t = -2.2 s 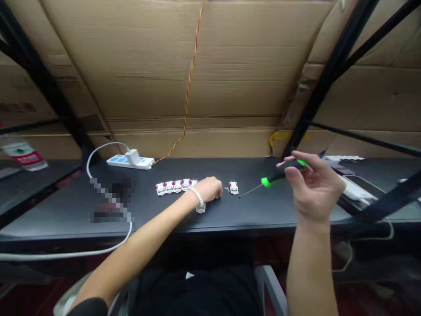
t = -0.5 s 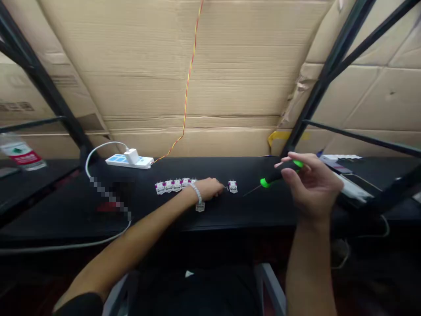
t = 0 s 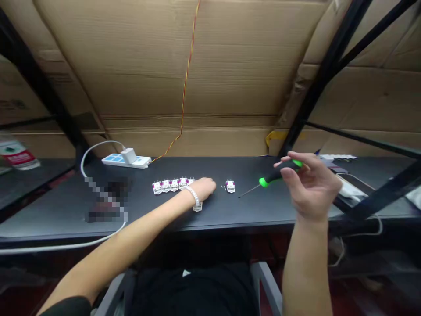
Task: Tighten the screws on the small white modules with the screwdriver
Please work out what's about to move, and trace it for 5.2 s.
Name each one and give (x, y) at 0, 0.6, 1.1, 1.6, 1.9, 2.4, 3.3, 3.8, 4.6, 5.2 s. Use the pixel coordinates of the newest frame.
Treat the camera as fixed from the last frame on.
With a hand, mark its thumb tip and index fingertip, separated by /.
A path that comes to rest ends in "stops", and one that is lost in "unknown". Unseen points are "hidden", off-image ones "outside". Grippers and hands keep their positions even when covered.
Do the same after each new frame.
green and black screwdriver: (272, 176) (271, 176) (271, 177) (267, 177) (266, 178) (264, 178) (228, 181) (217, 185) (213, 188) (202, 181)
left hand: (206, 191)/(210, 195) (205, 187)/(211, 191) (200, 181)/(206, 186) (200, 201)/(200, 205) (200, 203)/(202, 207) (201, 205)/(202, 209) (202, 208)/(204, 211) stops
right hand: (277, 168)/(288, 154) (275, 168)/(286, 154) (276, 169)/(286, 154) (272, 170)/(281, 155) (270, 169)/(279, 155) (267, 171)/(277, 156) (231, 175)/(235, 159) (219, 178)/(221, 163) (214, 183)/(215, 164) (202, 175)/(196, 161)

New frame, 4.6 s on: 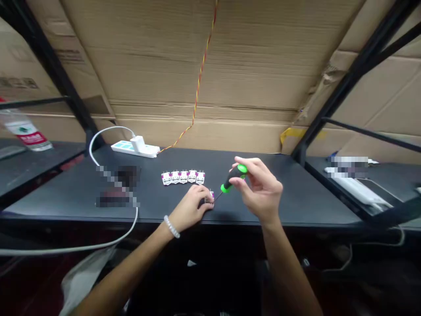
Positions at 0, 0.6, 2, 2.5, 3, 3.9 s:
green and black screwdriver: (228, 183) (217, 176) (221, 178) (219, 177) stops
right hand: (229, 178)/(234, 158) (218, 169)/(212, 153) (217, 173)/(217, 157) (214, 174)/(212, 158) (225, 166)/(214, 151) (215, 171)/(210, 154)

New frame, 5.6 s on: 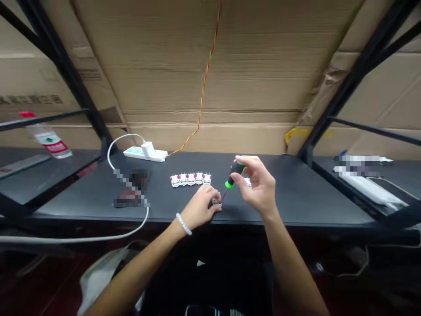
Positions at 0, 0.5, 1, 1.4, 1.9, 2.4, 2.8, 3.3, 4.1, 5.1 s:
green and black screwdriver: (232, 179) (232, 178) (229, 177) (230, 178) (229, 178) (232, 180) (231, 180) (229, 181) (255, 174) (307, 168)
small white and purple module: (217, 203) (217, 203) (217, 202) (217, 203) (217, 203) (217, 202) (216, 202) (217, 202) (221, 192) (214, 176)
left hand: (221, 208)/(219, 205) (221, 208)/(219, 205) (221, 208)/(219, 205) (221, 208)/(219, 205) (221, 208)/(220, 205) (221, 208)/(220, 205) (221, 208)/(220, 205) (221, 208)/(219, 206) (221, 196)/(223, 191) (250, 196)/(255, 189)
right hand: (233, 174)/(234, 158) (229, 175)/(231, 157) (232, 175)/(231, 155) (236, 175)/(232, 157) (232, 176)/(231, 159) (229, 177)/(232, 162) (230, 178)/(231, 160) (231, 178)/(229, 161) (253, 166)/(263, 151) (311, 159)/(334, 144)

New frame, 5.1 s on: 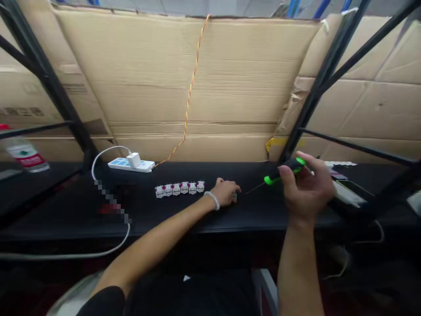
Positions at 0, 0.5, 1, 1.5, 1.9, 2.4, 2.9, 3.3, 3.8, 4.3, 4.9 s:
green and black screwdriver: (276, 175) (278, 176) (274, 177) (274, 177) (272, 178) (269, 178) (265, 179) (262, 179) (241, 201) (228, 204) (229, 205)
small white and purple module: (234, 196) (198, 207) stops
left hand: (236, 203)/(240, 196) (200, 217)/(204, 205) (222, 188)/(227, 192) (224, 190)/(227, 195) (228, 197)/(228, 198) (230, 200)/(228, 204) (229, 202)/(228, 205) (229, 201)/(227, 203) (219, 202)/(219, 204) (215, 204)/(215, 205) (210, 201)/(210, 202)
right hand: (278, 166)/(294, 154) (278, 168)/(293, 155) (275, 169)/(289, 156) (273, 170)/(285, 156) (271, 170)/(283, 156) (268, 170)/(276, 156) (264, 171)/(270, 157) (260, 172)/(263, 158) (232, 201)/(230, 201) (221, 204)/(219, 206) (216, 201)/(213, 204)

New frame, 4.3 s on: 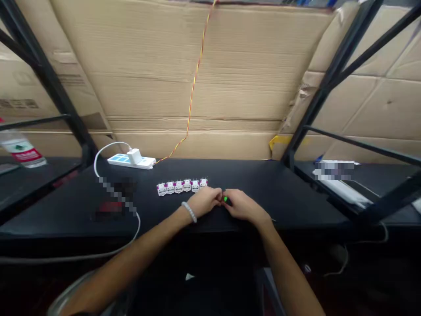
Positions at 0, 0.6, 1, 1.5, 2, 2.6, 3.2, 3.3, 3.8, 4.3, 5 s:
green and black screwdriver: (231, 203) (234, 204) (226, 207) (219, 204) (214, 207) (211, 210) (212, 210) (211, 210) (211, 211) (212, 211) (215, 210)
left hand: (218, 202)/(218, 204) (215, 200)/(214, 201) (202, 204)/(207, 204) (197, 203)/(205, 209) (199, 202)/(201, 207) (198, 206)/(200, 212) (197, 207)/(200, 212) (197, 206)/(200, 212) (198, 207)/(200, 212) (200, 209)/(202, 212) (203, 209)/(204, 212)
right hand: (224, 203)/(222, 205) (221, 200)/(217, 204) (207, 204)/(204, 207) (204, 208)/(206, 206) (205, 208)/(201, 209) (204, 212)/(199, 214) (203, 212)/(199, 214) (204, 212)/(199, 214) (204, 212)/(200, 215) (206, 212)/(202, 215) (208, 211)/(204, 213)

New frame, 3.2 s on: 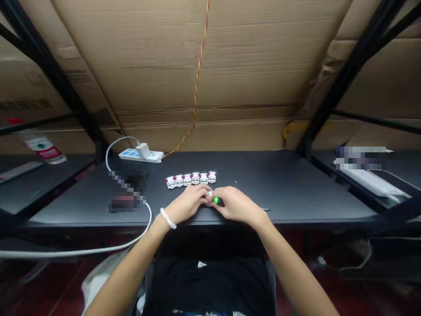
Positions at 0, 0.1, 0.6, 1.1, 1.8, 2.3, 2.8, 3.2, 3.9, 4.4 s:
green and black screwdriver: (221, 203) (221, 203) (221, 204) (222, 204) (225, 203) (232, 180) (230, 178) (228, 179) (212, 177) (211, 175)
right hand: (213, 204)/(208, 206) (213, 204)/(209, 206) (214, 205)/(209, 207) (215, 205)/(211, 208) (218, 203)/(214, 205) (238, 175)/(237, 161) (235, 172)/(235, 159) (232, 172)/(231, 157) (212, 172)/(203, 150) (213, 170)/(202, 149)

